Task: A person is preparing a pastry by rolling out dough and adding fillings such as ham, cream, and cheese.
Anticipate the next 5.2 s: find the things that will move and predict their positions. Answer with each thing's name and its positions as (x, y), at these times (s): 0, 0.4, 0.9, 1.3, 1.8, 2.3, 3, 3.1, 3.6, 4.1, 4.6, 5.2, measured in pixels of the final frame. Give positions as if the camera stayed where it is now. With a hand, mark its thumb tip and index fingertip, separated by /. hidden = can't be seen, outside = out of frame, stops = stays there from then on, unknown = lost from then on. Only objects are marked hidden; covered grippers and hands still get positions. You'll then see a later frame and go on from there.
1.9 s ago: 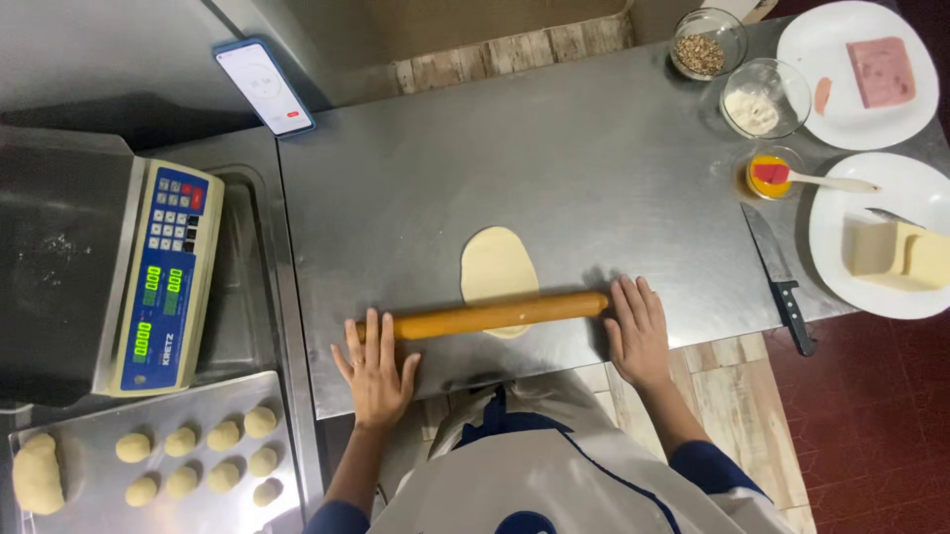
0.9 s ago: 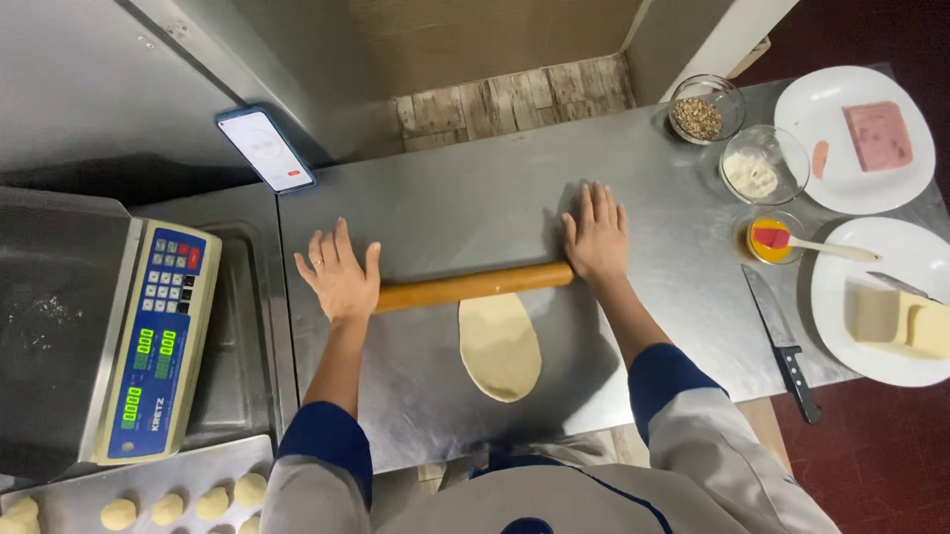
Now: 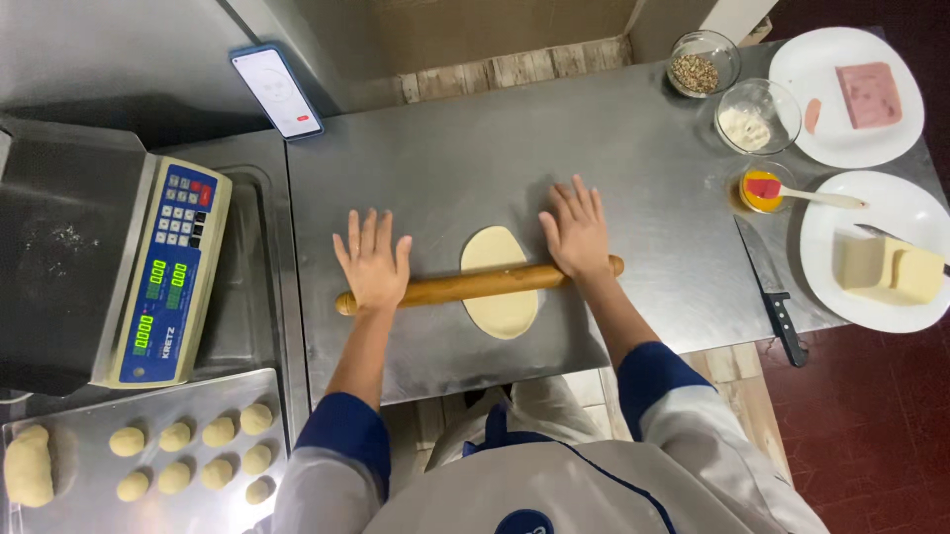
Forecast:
wooden rolling pin: (479, 283) (487, 328) (494, 367) (576, 276) (675, 233) (681, 234) (692, 236) (692, 236) (692, 236) (675, 235) (519, 312) (500, 297)
left hand: (411, 237)/(388, 214) (434, 316)/(408, 282) (433, 361)/(418, 331) (456, 277)/(453, 258) (489, 243)/(476, 229) (504, 253)/(488, 242) (507, 281)/(509, 274) (498, 257)/(499, 242) (515, 331)/(518, 323) (477, 327)/(478, 317) (443, 340)/(433, 308) (438, 307)/(421, 276)
right hand: (538, 212)/(548, 189) (548, 304)/(562, 269) (555, 365)/(560, 329) (623, 339)/(652, 315) (683, 303)/(719, 293) (672, 295)/(702, 267) (528, 296)/(526, 289) (532, 267)/(531, 256) (555, 294)/(544, 288) (671, 266)/(706, 245) (552, 328)/(557, 295) (587, 287)/(599, 255)

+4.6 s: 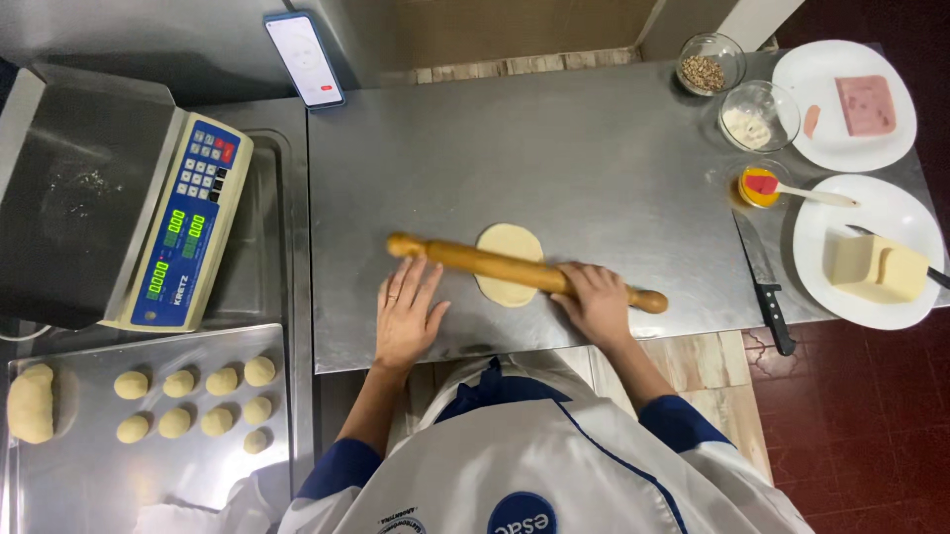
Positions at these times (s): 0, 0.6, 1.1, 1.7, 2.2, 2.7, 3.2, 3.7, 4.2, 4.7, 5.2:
wooden rolling pin: (522, 271) (506, 253) (510, 183) (505, 203) (507, 198) (510, 209) (511, 216) (511, 244) (511, 270) (515, 288) (527, 231)
left hand: (447, 299)/(441, 265) (444, 271)/(429, 240) (443, 175)/(418, 141) (471, 272)/(481, 261) (514, 254)/(511, 254) (515, 283)/(520, 272) (472, 216)/(453, 186) (454, 245)/(440, 216) (447, 272)/(432, 238) (440, 294)/(434, 264) (450, 238)/(438, 204)
right hand: (551, 299)/(558, 267) (588, 260)/(601, 231) (583, 162)/(604, 141) (539, 213)/(551, 195) (522, 214)/(528, 189) (524, 178)/(545, 155) (529, 215)/(545, 176) (540, 244)/(552, 215) (559, 271)/(569, 242) (560, 317)/(567, 284) (608, 249)/(625, 224)

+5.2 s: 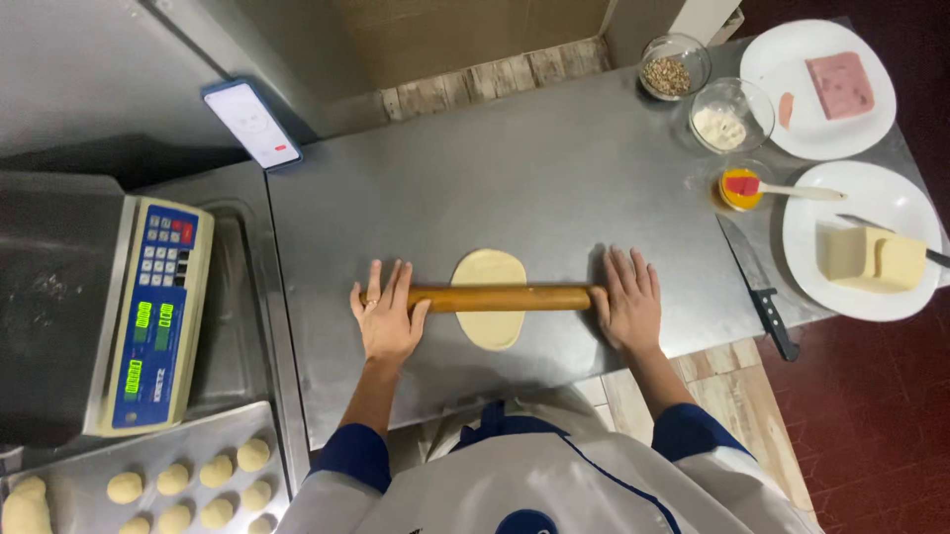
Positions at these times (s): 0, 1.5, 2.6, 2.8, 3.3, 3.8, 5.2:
wooden rolling pin: (502, 298) (474, 284) (479, 299) (487, 272) (483, 218) (485, 252) (485, 356)
left hand: (427, 299)/(409, 265) (400, 303)/(368, 277) (416, 314)/(394, 282) (417, 253)/(398, 224) (408, 162)/(376, 137) (412, 242)/(391, 213) (416, 375)/(396, 350)
right hand: (592, 286)/(606, 256) (526, 235)/(537, 201) (583, 305)/(591, 271) (597, 254)/(607, 226) (589, 155)/(614, 135) (575, 241)/(590, 208) (542, 366)/(551, 332)

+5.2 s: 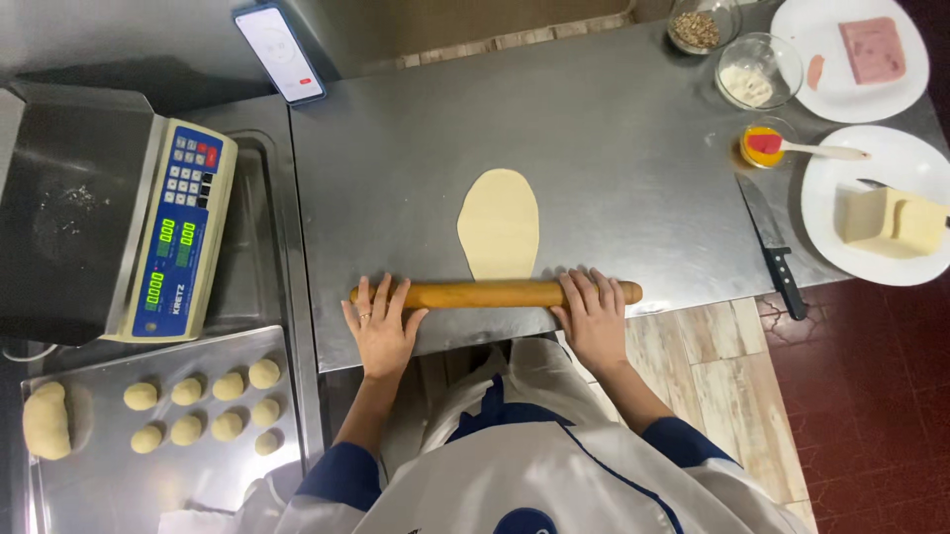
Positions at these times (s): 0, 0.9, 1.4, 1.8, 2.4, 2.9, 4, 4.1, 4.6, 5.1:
wooden rolling pin: (494, 294) (509, 236) (491, 243) (470, 241) (458, 246) (477, 240) (533, 241) (539, 239) (545, 252) (504, 221)
left hand: (425, 308)/(407, 282) (523, 324)/(488, 327) (498, 302)/(455, 302) (459, 300)/(414, 303) (456, 300)/(406, 304) (499, 298)/(447, 298) (548, 315)/(507, 302) (552, 317)/(515, 302) (507, 328)/(490, 299) (427, 241)/(429, 211)
right hand: (550, 307)/(561, 274) (532, 180)/(508, 179) (459, 182)/(437, 156) (420, 179)/(397, 149) (408, 169)/(385, 149) (458, 159)/(437, 121) (528, 160)/(509, 138) (538, 162)/(518, 141) (602, 194)/(584, 173) (584, 235)/(586, 202)

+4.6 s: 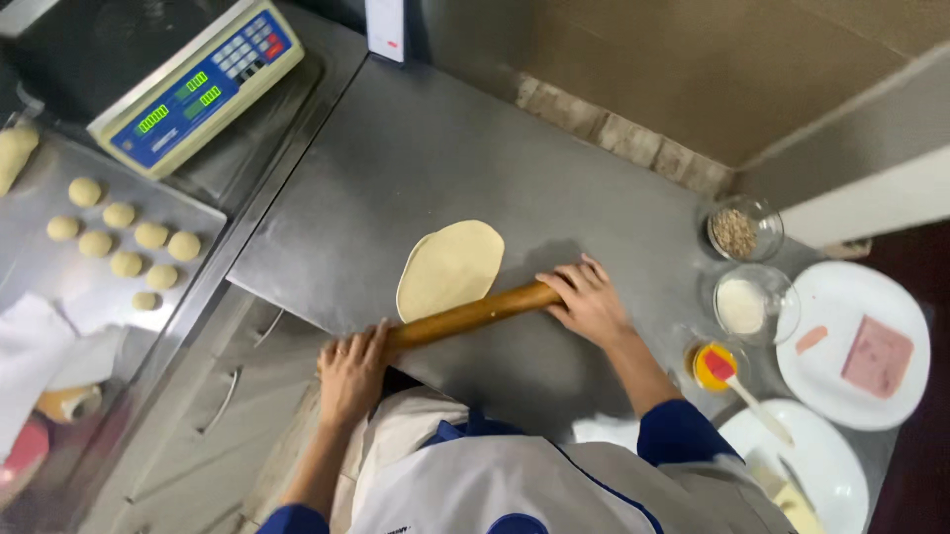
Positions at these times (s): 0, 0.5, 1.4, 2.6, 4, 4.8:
wooden rolling pin: (463, 317) (457, 269) (447, 276) (430, 285) (452, 261) (487, 212)
left hand: (387, 354)/(389, 321) (385, 237)/(404, 216) (419, 206)/(418, 178) (371, 263)/(382, 227) (400, 225)/(407, 189) (464, 119)/(461, 84)
right hand: (548, 306)/(541, 278) (506, 327)/(529, 302) (505, 283)/(549, 275) (473, 357)/(514, 344) (517, 328)/(555, 311) (588, 225)/(618, 215)

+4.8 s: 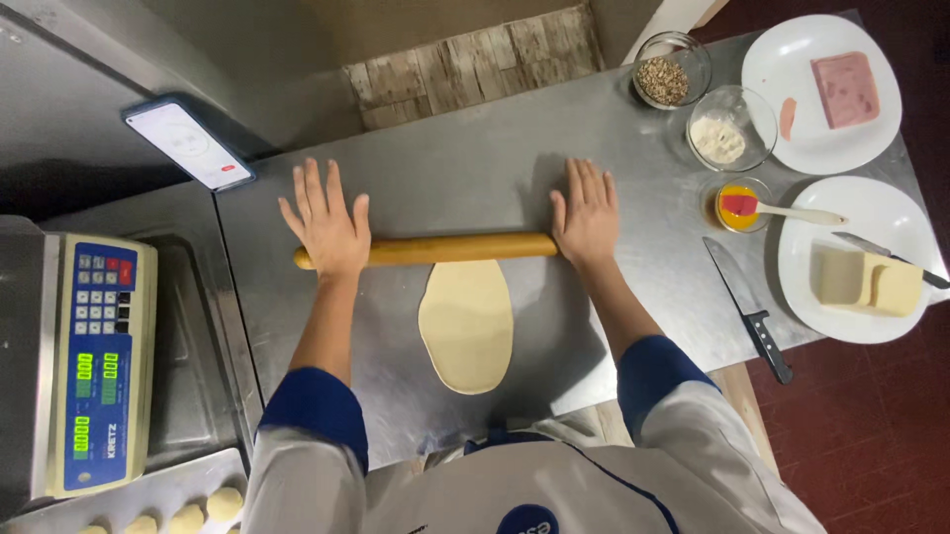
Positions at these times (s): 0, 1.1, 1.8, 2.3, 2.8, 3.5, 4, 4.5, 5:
wooden rolling pin: (451, 248) (584, 245) (633, 234) stops
square ham slice: (845, 90) (845, 90) (845, 90) (845, 90) (845, 90) (845, 90) (847, 85) (845, 82) (861, 80)
left hand: (367, 195)/(334, 164) (489, 404)/(474, 358) (486, 399)/(478, 360) (550, 374)/(538, 348) (661, 340)/(666, 320) (664, 333)/(669, 320) (659, 333)/(663, 319) stops
right hand: (553, 192)/(567, 160) (605, 341)/(637, 326) (636, 316)/(680, 301) (722, 280)/(736, 257) (905, 128)/(905, 118) (872, 103)/(880, 96) (871, 107)/(876, 98) (868, 102)/(879, 98) (879, 84)/(878, 76)

